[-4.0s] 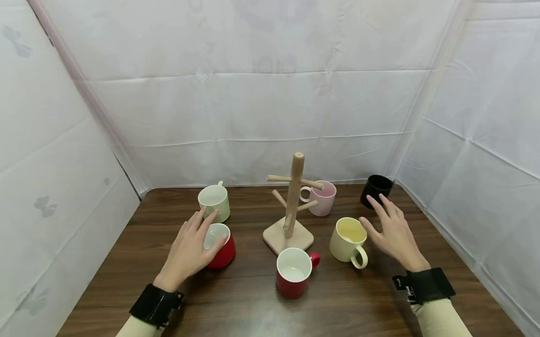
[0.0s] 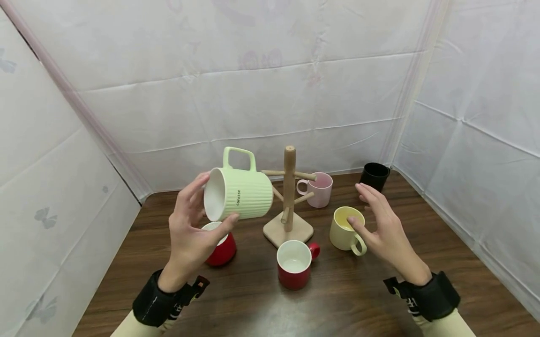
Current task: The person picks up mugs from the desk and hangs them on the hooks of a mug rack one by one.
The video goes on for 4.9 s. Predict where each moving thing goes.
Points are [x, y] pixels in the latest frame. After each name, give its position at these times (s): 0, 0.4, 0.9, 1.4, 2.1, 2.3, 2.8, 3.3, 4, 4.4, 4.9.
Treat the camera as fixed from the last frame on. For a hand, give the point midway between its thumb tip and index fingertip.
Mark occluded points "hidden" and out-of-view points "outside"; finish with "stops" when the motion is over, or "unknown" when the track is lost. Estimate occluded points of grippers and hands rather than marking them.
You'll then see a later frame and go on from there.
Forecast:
light green ribbed mug: [239, 192] [257, 203] [276, 215] [294, 223] [303, 220] [306, 219] [310, 213] [311, 210] [310, 207] [309, 206] [306, 204]
left hand: [214, 197] [232, 208] [251, 221] [268, 230] [278, 222] [280, 221] [287, 218] [289, 213] [292, 208] stops
right hand: [347, 204] [333, 207] [312, 220] [305, 231] [313, 229] [314, 228] [321, 222] [320, 217] [318, 214] [316, 212] [313, 210]

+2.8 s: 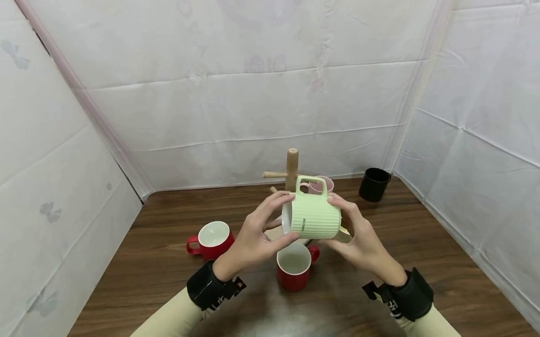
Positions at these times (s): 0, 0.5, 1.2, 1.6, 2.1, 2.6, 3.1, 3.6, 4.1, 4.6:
light green ribbed mug: [311, 214] [312, 212] [311, 209] [310, 208] [307, 206] stops
left hand: [289, 218] [291, 214] [294, 209] [294, 209] [293, 208] [296, 209] [298, 210] [296, 213] [292, 213] [272, 196]
right hand: [322, 224] [321, 219] [319, 216] [317, 215] [315, 212] [313, 210] [313, 209] [314, 209] [316, 208] [318, 197]

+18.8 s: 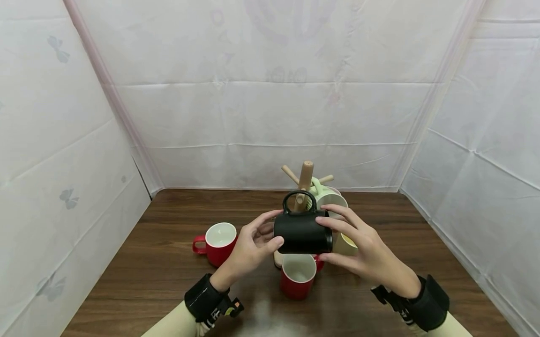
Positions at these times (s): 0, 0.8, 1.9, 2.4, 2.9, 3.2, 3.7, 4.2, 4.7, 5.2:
black mug: [303, 231] [303, 227] [299, 224] [297, 222] stops
left hand: [275, 226] [275, 222] [275, 221] [274, 219] [274, 219] [274, 218] [272, 217] [267, 216] [261, 213] [261, 212]
right hand: [312, 241] [311, 236] [301, 235] [295, 235] [296, 236] [296, 235] [297, 235] [301, 227] [303, 208] [299, 196]

